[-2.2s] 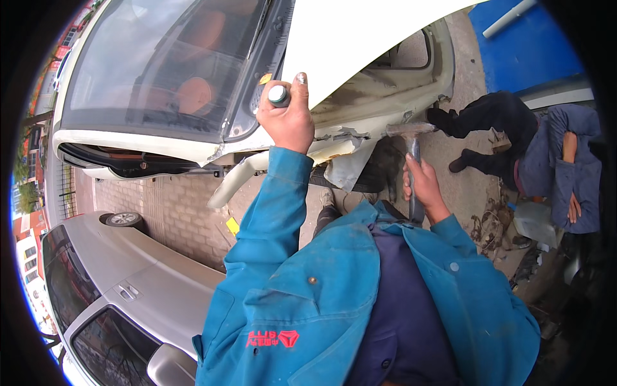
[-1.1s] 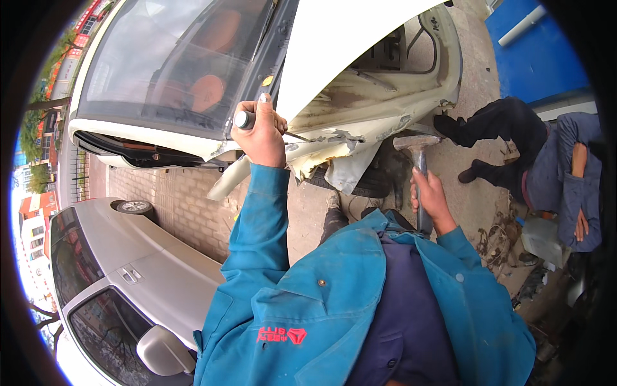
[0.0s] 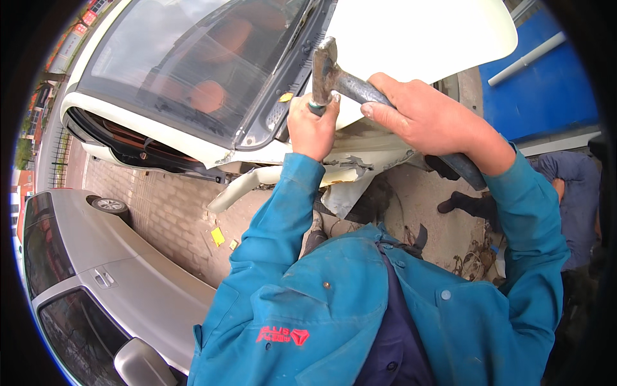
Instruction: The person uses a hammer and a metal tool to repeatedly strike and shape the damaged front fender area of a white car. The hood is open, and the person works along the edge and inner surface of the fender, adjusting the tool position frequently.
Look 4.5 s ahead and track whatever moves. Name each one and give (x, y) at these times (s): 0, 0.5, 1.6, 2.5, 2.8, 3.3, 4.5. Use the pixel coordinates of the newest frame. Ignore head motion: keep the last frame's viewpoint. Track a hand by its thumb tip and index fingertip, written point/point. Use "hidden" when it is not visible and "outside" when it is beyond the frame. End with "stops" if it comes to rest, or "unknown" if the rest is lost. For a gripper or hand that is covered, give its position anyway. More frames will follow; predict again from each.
steel hammer with metal handle: (376, 99) (382, 124) (420, 207) (424, 216) (425, 220) (422, 233) (427, 244)
long screwdriver with black and teal handle: (316, 116) (313, 126) (326, 173) (367, 207) (368, 208) (366, 211) (370, 207)
left hand: (340, 98)/(330, 108) (330, 117)/(320, 120) (334, 152)/(327, 162) (397, 219)/(375, 209) (396, 221)/(375, 210) (395, 225)/(375, 213) (397, 217)/(380, 214)
right hand: (364, 94)/(369, 85) (374, 132)/(384, 122) (418, 211)/(414, 213) (422, 221)/(418, 222) (423, 225)/(419, 226) (417, 237)/(417, 240) (418, 251)/(420, 249)

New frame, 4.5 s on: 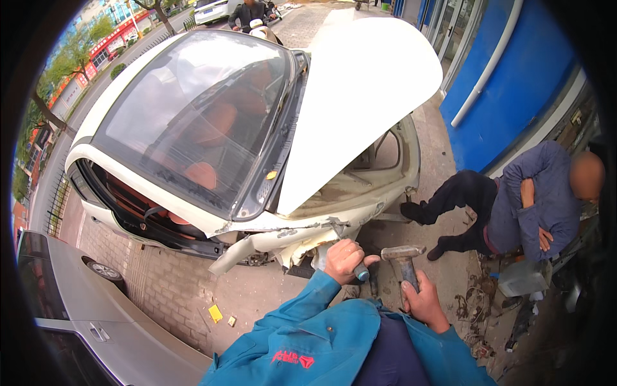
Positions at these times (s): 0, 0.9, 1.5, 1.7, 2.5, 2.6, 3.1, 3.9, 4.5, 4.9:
steel hammer with metal handle: (410, 277) (390, 296) (397, 300) (399, 290) (409, 269) (412, 268) (413, 294) (423, 285) (425, 281) (429, 279)
long screwdriver with black and teal handle: (351, 255) (350, 253) (342, 232) (338, 192) (338, 177) (337, 176) (333, 174) (318, 166) (357, 213) (363, 227)
left hand: (376, 259)/(360, 259) (374, 251)/(361, 254) (362, 215)/(348, 224) (355, 179)/(344, 187) (358, 164)/(348, 166) (357, 163)/(347, 168) (350, 159)/(342, 161) (329, 162)/(321, 164) (372, 207)/(366, 203) (382, 218)/(373, 220)
right hand: (403, 285)/(405, 284) (377, 301)/(388, 290) (381, 304)/(387, 289) (385, 294)/(390, 281) (400, 273)/(399, 271) (404, 271)/(401, 272) (406, 295)/(403, 298) (417, 289)/(415, 296) (418, 284)/(417, 291) (422, 283)/(420, 289)

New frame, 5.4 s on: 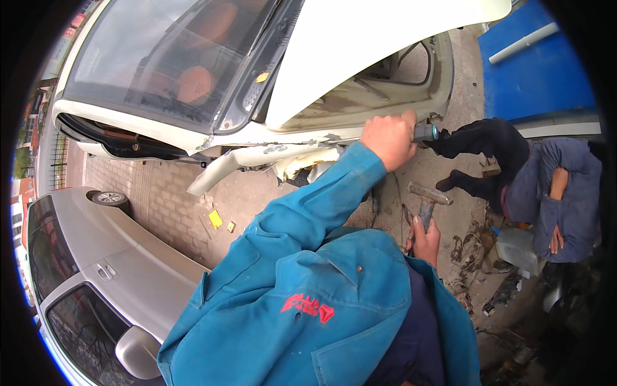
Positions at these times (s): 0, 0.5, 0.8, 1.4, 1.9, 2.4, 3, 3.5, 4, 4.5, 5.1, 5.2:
steel hammer with metal handle: (425, 215) (420, 209) (420, 211) (452, 183) (455, 160) (465, 164) (456, 171) (436, 171) (449, 176) (454, 175) stops
long screwdriver with black and teal handle: (386, 137) (379, 152) (380, 152) (378, 141) (372, 136) (372, 136) (372, 138) (366, 139) (363, 157) (384, 126) (371, 140) (371, 141)
left hand: (407, 143)/(402, 129) (400, 159)/(401, 145) (410, 152)/(401, 148) (399, 137)/(400, 130) (392, 130)/(395, 122) (389, 133)/(393, 123) (387, 136)/(393, 127) (382, 137)/(389, 126) (384, 155)/(382, 155) (404, 128)/(404, 119) (391, 138)/(394, 128) (391, 139)/(394, 129)
right hand: (417, 217)/(415, 224) (411, 210)/(409, 217) (411, 213)/(408, 218) (448, 184)/(440, 189) (458, 152)/(445, 158) (471, 156)/(456, 160) (454, 161)/(441, 170) (441, 159)/(432, 170) (452, 165)/(440, 172) (455, 167)/(446, 175) (457, 173)/(447, 180) (456, 173)/(447, 180)

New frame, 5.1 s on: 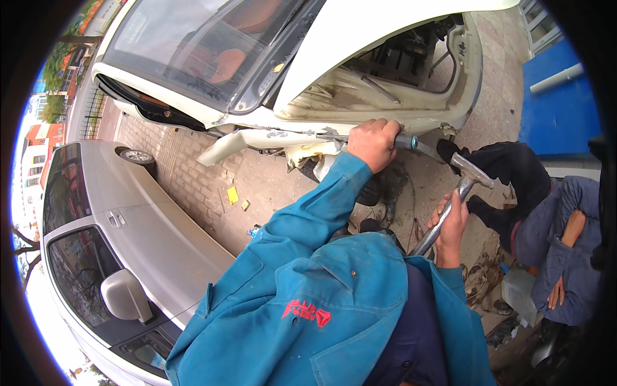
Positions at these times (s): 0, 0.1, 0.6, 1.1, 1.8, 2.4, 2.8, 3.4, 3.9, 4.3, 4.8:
steel hammer with metal handle: (456, 198) (456, 198) (454, 197) (444, 177) (477, 184) (440, 172) (439, 174) (484, 183) (495, 185) (489, 182) (465, 186)
long screwdriver with black and teal handle: (370, 139) (370, 140) (372, 137) (371, 134) (372, 134) (371, 134) (372, 134) (371, 133) (372, 132) (348, 123) (356, 141)
left hand: (391, 141)/(395, 130) (391, 141)/(395, 131) (392, 137)/(397, 126) (392, 133)/(396, 124) (392, 133)/(395, 123) (391, 135)/(390, 125) (391, 135)/(390, 127) (390, 133)/(391, 124) (390, 133)/(391, 124) (368, 124)/(368, 114) (382, 143)/(382, 134)
right hand: (458, 191)/(448, 196) (457, 191)/(447, 197) (453, 190)/(443, 197) (442, 171)/(431, 179) (486, 173)/(468, 174) (445, 160)/(436, 171) (448, 164)/(438, 174) (496, 168)/(480, 172) (507, 171)/(490, 172) (501, 169)/(484, 172) (470, 177)/(456, 183)

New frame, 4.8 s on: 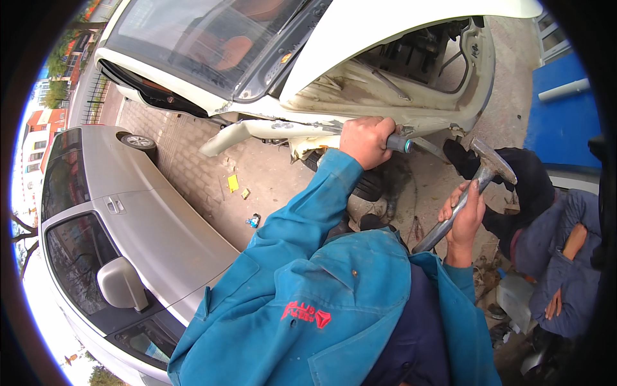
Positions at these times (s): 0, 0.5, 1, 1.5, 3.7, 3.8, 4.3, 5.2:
steel hammer with metal handle: (472, 190) (467, 193) (461, 191) (449, 190) (443, 186) (442, 184) (435, 174) (414, 185)
long screwdriver with black and teal handle: (364, 136) (278, 129) (266, 118) (271, 97) (272, 98) (272, 99) (273, 98) (271, 111)
left hand: (390, 140)/(392, 131) (281, 106)/(280, 117) (259, 91)/(262, 104) (259, 67)/(259, 76) (260, 78)/(244, 80) (258, 77)/(244, 81) (256, 77)/(247, 81) (250, 89)/(236, 101)
right hand: (478, 182)/(463, 187) (469, 187)/(456, 192) (460, 186)/(448, 191) (448, 184)/(438, 190) (442, 179)/(433, 188) (441, 177)/(433, 186) (434, 167)/(426, 177) (411, 179)/(405, 190)

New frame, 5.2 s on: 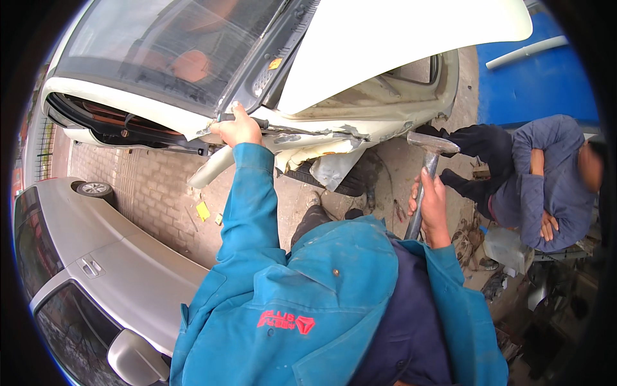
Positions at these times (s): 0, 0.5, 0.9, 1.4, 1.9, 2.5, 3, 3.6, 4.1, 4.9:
steel hammer with metal handle: (427, 174) (425, 176) (426, 176) (435, 154) (441, 132) (460, 101) (460, 87) (457, 88) (457, 87) (453, 117)
long screwdriver with black and teal handle: (260, 124) (257, 128) (278, 129) (339, 116) (380, 102) (365, 94) (365, 94) (364, 95) (365, 98) (389, 126)
left hand: (236, 102)/(217, 118) (223, 102)/(211, 113) (259, 105)/(231, 111) (356, 94)/(338, 87) (407, 94)/(403, 82) (388, 79)/(378, 70) (389, 82)/(379, 73) (387, 82)/(378, 74) (388, 86)/(379, 82) (412, 111)/(406, 117)
right hand: (425, 169)/(418, 179) (422, 170)/(415, 181) (423, 171)/(415, 181) (432, 150)/(425, 160) (438, 129)/(434, 140) (458, 96)/(446, 105) (452, 76)/(443, 88) (453, 76)/(445, 88) (451, 75)/(442, 88) (451, 110)/(444, 120)

